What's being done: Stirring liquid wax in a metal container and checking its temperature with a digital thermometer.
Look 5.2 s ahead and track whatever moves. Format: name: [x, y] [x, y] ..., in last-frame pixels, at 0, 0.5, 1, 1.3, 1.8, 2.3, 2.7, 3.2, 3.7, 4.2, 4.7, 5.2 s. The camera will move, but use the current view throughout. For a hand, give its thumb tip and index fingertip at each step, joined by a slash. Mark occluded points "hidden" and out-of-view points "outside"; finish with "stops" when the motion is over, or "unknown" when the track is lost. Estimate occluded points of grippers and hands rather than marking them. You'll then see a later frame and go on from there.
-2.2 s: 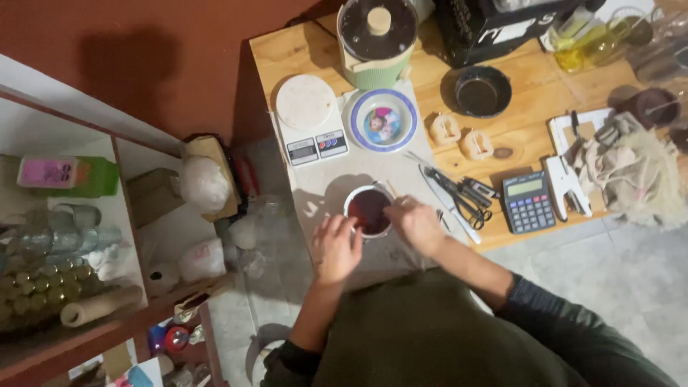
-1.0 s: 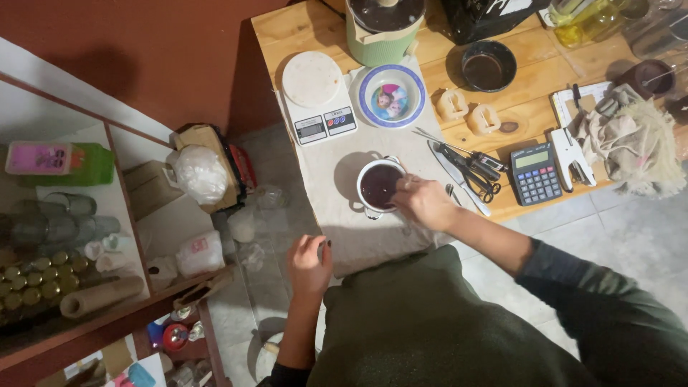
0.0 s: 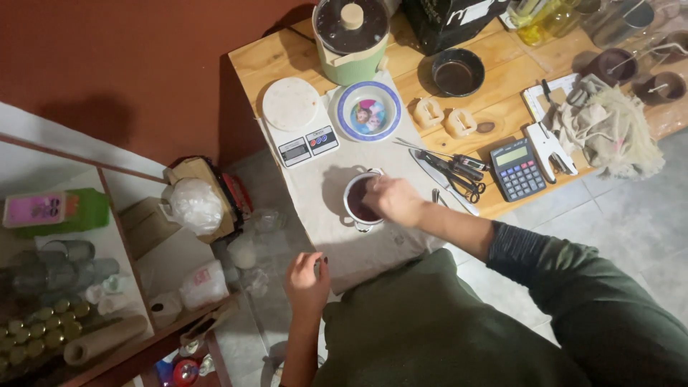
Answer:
right hand: [376, 201]/[378, 200] [384, 188]/[385, 184] [394, 190]/[395, 187] [384, 213]/[381, 211] [377, 210]/[374, 208] [376, 205]/[373, 202] [387, 187]/[391, 184] [393, 191]/[395, 188] [392, 200]/[393, 197] [393, 204]/[392, 201] [382, 223]/[380, 216] [367, 216]/[366, 210]

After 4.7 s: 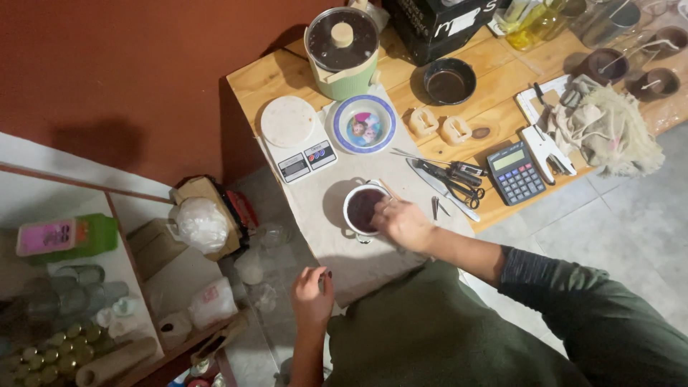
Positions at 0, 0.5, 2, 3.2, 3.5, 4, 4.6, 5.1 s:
thin metal stirring rod: hidden hidden [367, 190] [359, 187] [367, 205] [370, 191] [367, 193] [372, 202]
left hand: [326, 274]/[323, 269] [333, 263]/[330, 257] [329, 265]/[325, 265] [332, 273]/[328, 268] stops
right hand: [382, 230]/[378, 224] [366, 225]/[365, 219] [373, 191]/[369, 186] [362, 184]/[360, 183] [373, 203]/[372, 200] [377, 191]/[381, 188] [375, 191]/[380, 191] [378, 201]/[377, 198]

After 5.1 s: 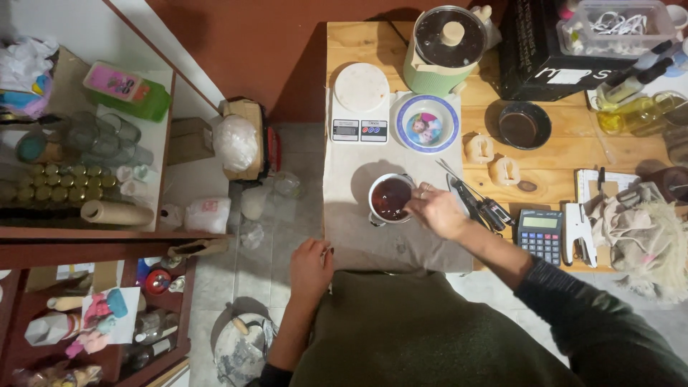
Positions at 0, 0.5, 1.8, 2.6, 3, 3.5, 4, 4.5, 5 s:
thin metal stirring rod: [403, 207] [412, 190] [399, 194] [407, 201] [404, 196] [399, 191] [398, 202] [396, 213] [394, 224]
left hand: [330, 252]/[328, 246] [331, 252]/[328, 247] [332, 253]/[330, 247] [332, 254]/[330, 248] [330, 255]/[328, 247] [330, 254]/[328, 248] [366, 233]/[369, 223] [390, 223]/[391, 217] [389, 224]/[389, 220]
right hand: [409, 209]/[409, 207] [419, 197]/[418, 195] [407, 195]/[408, 193] [413, 201]/[419, 205] [393, 212]/[397, 211] [407, 190]/[408, 187] [392, 219]/[397, 219] [398, 224]/[396, 220] [402, 234]/[394, 221]

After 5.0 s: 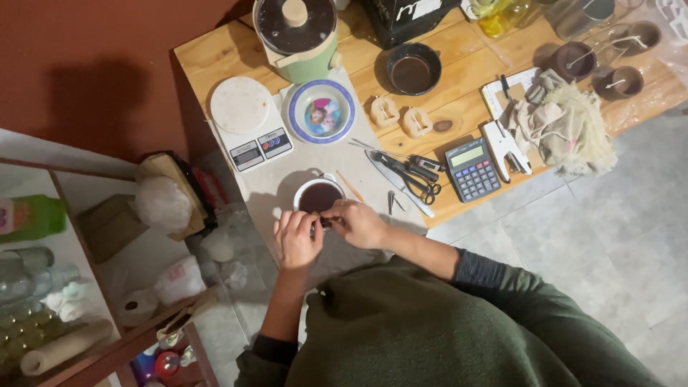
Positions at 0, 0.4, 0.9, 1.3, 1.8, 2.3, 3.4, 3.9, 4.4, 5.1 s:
thin metal stirring rod: [324, 219] [315, 222] [315, 218] [310, 219] [308, 219] [309, 223] [317, 202] [318, 198] [337, 203] [334, 208]
black digital probe thermometer with white label: [425, 162] [428, 164] [440, 157] [473, 110] [472, 122] stops
black digital probe thermometer with white-framed display: [421, 172] [421, 172] [421, 172] [421, 172] [419, 175] [394, 137] [296, 182] [296, 183] [289, 186] [283, 179]
left hand: [318, 222]/[316, 218] [315, 219]/[313, 218] [314, 219]/[311, 218] [311, 221]/[309, 221] [307, 220]/[306, 220] [311, 226]/[308, 223] [317, 205]/[313, 201] [313, 202]/[310, 196] [300, 198]/[277, 165] [295, 194]/[272, 162]
right hand: [335, 224]/[323, 216] [439, 168]/[439, 161] [451, 165]/[450, 155] [477, 116]/[488, 118] [425, 179]/[433, 171] [407, 123]/[402, 114] [311, 190]/[310, 173] [322, 201]/[315, 190] [345, 205]/[343, 202] [344, 204]/[341, 202]

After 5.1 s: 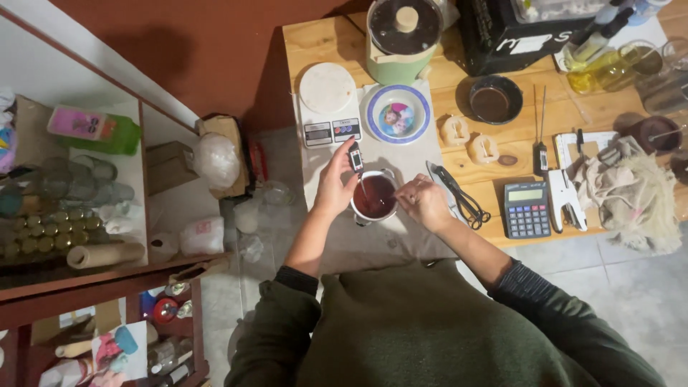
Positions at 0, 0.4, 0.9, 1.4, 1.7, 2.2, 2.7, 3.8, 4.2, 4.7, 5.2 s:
thin metal stirring rod: [388, 199] [385, 209] [383, 201] [377, 204] [390, 198] [390, 203] [392, 206] [390, 208] [385, 213] [382, 214] [381, 210]
right hand: [398, 198]/[397, 195] [393, 211]/[390, 207] [392, 204]/[389, 201] [388, 206]/[385, 202] [396, 205]/[395, 202] [398, 206]/[397, 203] [399, 209]/[397, 207] [401, 208]/[399, 204] [395, 214]/[390, 212] stops

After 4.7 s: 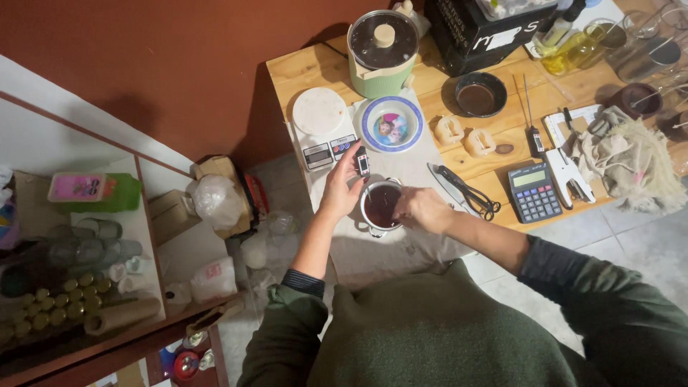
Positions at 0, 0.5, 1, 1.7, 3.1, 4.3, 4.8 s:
thin metal stirring rod: [392, 218] [390, 215] [388, 212] [395, 213] [389, 200] [394, 210] [391, 209]
right hand: [403, 217]/[399, 215] [401, 214]/[396, 213] [400, 214]/[395, 212] [405, 215]/[403, 214] [398, 201]/[401, 201] [405, 212]/[406, 211] [404, 211]/[404, 209]

